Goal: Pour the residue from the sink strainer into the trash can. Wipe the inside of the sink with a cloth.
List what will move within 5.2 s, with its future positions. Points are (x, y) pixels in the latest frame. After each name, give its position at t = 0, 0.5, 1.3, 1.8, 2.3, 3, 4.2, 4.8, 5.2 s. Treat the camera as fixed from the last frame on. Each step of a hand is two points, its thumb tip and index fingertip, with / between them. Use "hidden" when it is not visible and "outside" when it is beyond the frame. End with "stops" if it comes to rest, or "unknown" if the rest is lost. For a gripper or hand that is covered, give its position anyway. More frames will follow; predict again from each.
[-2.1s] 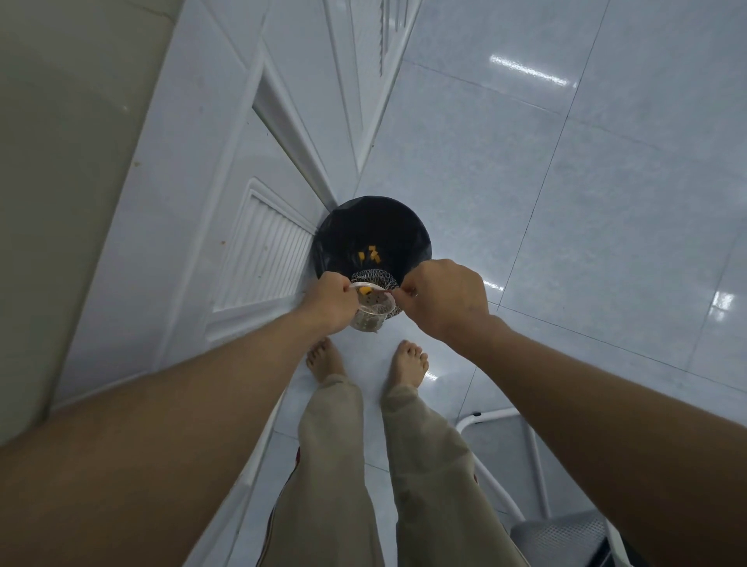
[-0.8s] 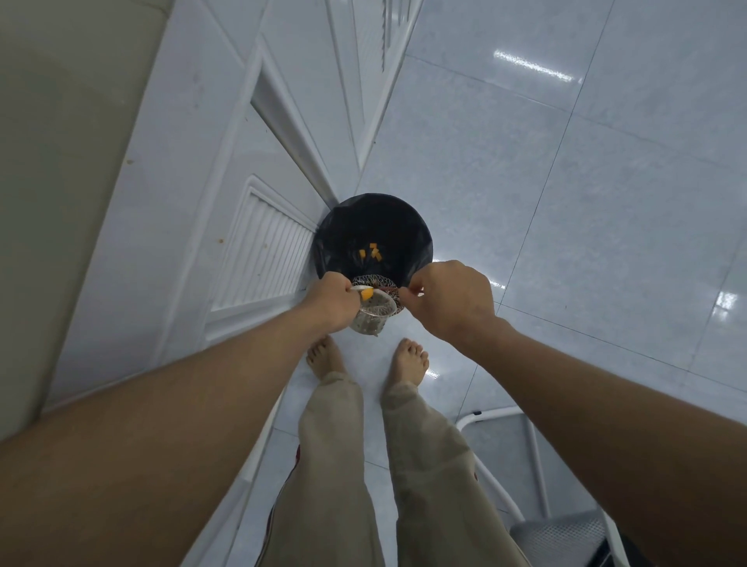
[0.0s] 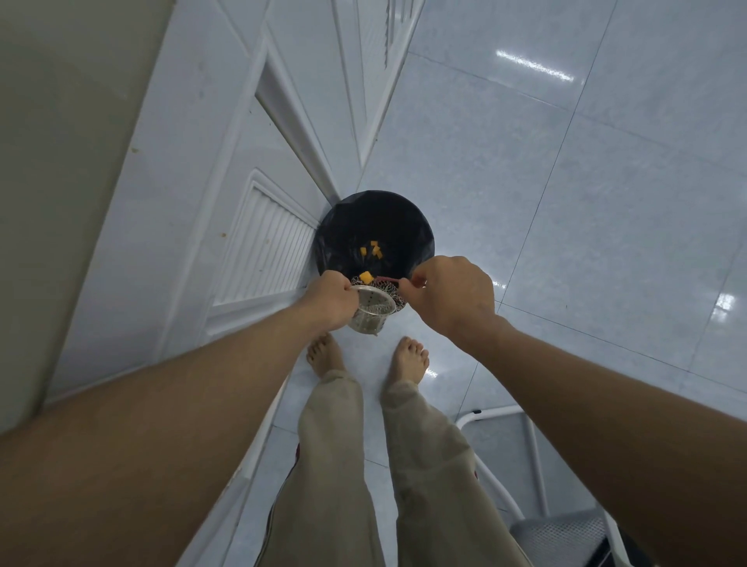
metal sink strainer basket: (370, 309) (370, 288) (295, 9) outside outside outside hidden outside outside
thin red brush: (390, 279) (403, 251) outside hidden outside outside outside outside hidden
left hand: (344, 295)/(349, 309) (345, 275)/(356, 276) outside unknown
right hand: (404, 274)/(417, 294) (417, 270)/(419, 276) outside/(365, 5) unknown

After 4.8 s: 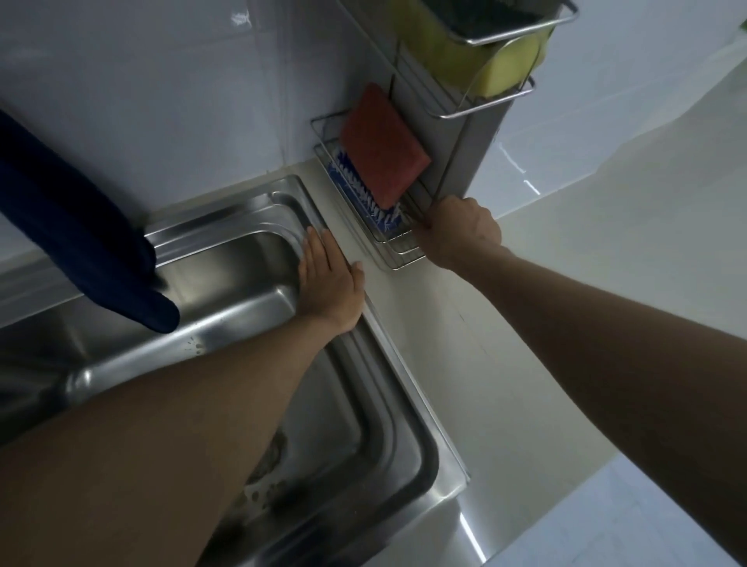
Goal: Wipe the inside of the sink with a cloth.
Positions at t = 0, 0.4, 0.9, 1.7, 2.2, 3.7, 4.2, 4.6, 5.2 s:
dark blue cloth: (76, 234) (76, 234) (76, 234) (27, 181) (21, 171) (108, 326) (28, 332) outside outside
left hand: (355, 261)/(321, 231) (317, 270)/(300, 234) (82, 247)/(58, 185) unknown
right hand: (417, 222)/(437, 223) (408, 221)/(430, 218) (180, 232)/(227, 176) unknown

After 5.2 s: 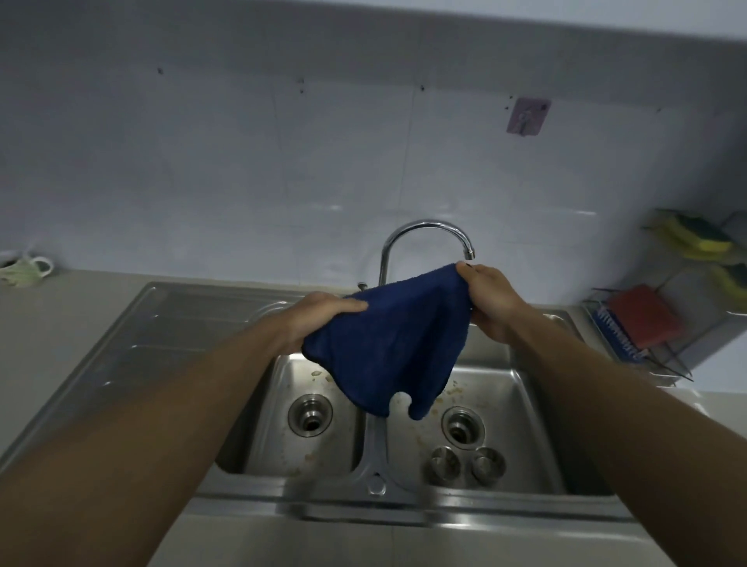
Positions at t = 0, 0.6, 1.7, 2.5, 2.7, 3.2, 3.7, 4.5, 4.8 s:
dark blue cloth: (394, 339) (382, 353) (358, 371) (349, 366) (349, 359) (364, 345) (361, 349) (324, 336) (263, 314)
left hand: (368, 314)/(364, 321) (328, 321)/(331, 320) (323, 324)/(316, 304) (305, 340)/(297, 349) (307, 343)/(322, 337) (326, 317)/(336, 316) (341, 306)/(340, 315) (286, 314)/(289, 315) (216, 301)/(222, 301)
right hand: (459, 264)/(446, 276) (428, 298)/(424, 295) (422, 340)/(426, 290) (414, 319)/(412, 321) (410, 308)/(406, 313) (410, 306)/(399, 307) (386, 327)/(388, 329) (344, 307)/(330, 305) (281, 292)/(269, 287)

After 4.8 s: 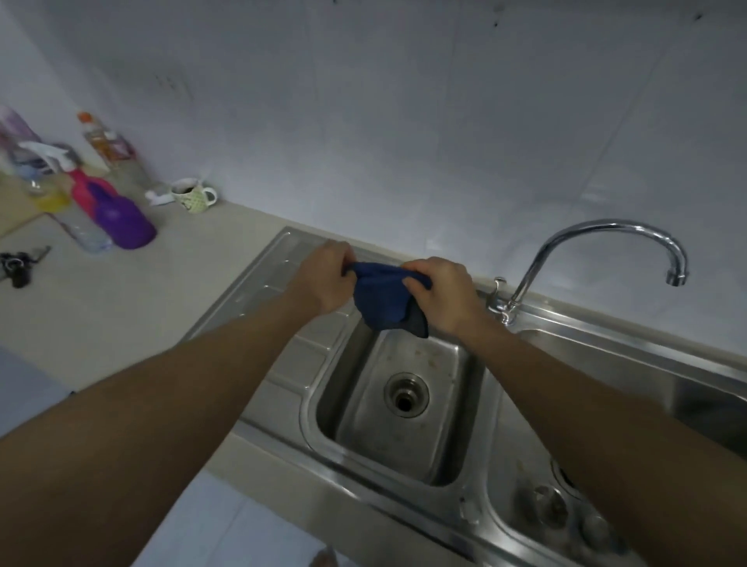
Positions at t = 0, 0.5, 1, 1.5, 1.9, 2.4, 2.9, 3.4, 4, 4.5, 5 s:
dark blue cloth: (388, 298) (315, 361) (334, 334) (355, 304) (352, 306) (344, 337) (325, 418) (367, 462) (455, 431) (473, 374) (440, 293)
left hand: (345, 274)/(350, 275) (270, 386)/(273, 385) (289, 329)/(291, 312) (293, 330)/(295, 309) (293, 329)/(295, 309) (292, 329)/(294, 309) (304, 356)/(305, 334) (330, 381)/(325, 354) (345, 345)/(339, 322) (347, 340)/(341, 319) (348, 339)/(342, 319)
right hand: (412, 280)/(400, 271) (315, 381)/(320, 367) (332, 323)/(356, 307) (342, 302)/(359, 285) (343, 305)/(358, 289) (343, 321)/(366, 312) (323, 409)/(324, 400) (354, 439)/(356, 461) (440, 430)/(455, 424) (460, 373)/(460, 361) (455, 330)/(434, 292)

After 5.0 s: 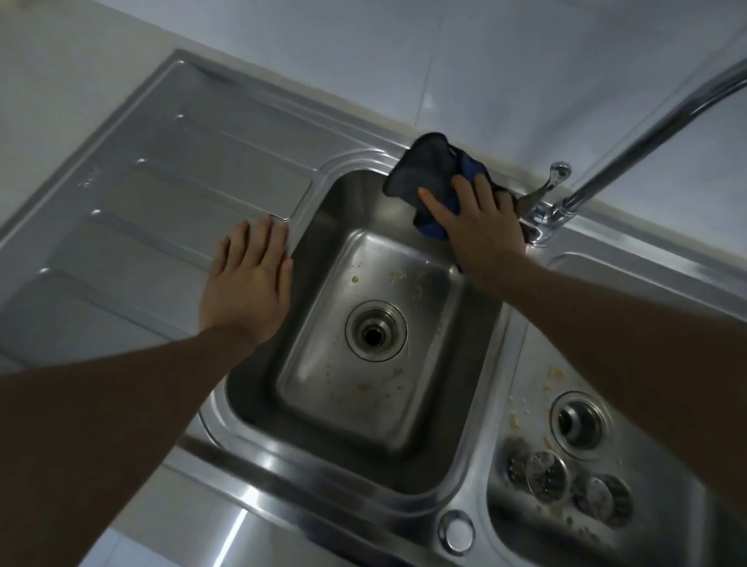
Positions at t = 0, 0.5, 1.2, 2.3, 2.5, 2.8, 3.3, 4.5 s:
dark blue cloth: (441, 187) (450, 217) (422, 221) (423, 187) (454, 201) (387, 174) (442, 223) (460, 332)
right hand: (457, 248)/(433, 186) (455, 260)/(434, 220) (434, 240)/(422, 216) (422, 241)/(409, 185) (451, 261)/(446, 200) (391, 218)/(368, 177) (430, 255)/(416, 237) (447, 324)/(452, 302)

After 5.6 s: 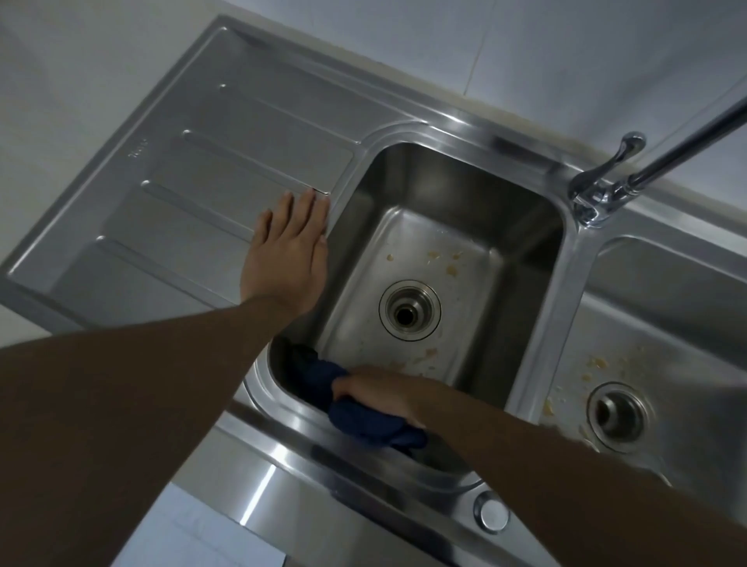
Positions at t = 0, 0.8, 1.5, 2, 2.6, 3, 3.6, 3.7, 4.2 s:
dark blue cloth: (356, 408) (394, 321) (441, 247) (400, 252) (433, 248) (361, 295) (351, 321) (362, 299) (369, 301)
right hand: (334, 392)/(337, 403) (386, 298)/(388, 305) (428, 273)/(439, 245) (387, 281)/(382, 250) (427, 278)/(436, 244) (355, 318)/(354, 286) (360, 349)/(345, 316) (361, 324)/(358, 290) (364, 329)/(368, 294)

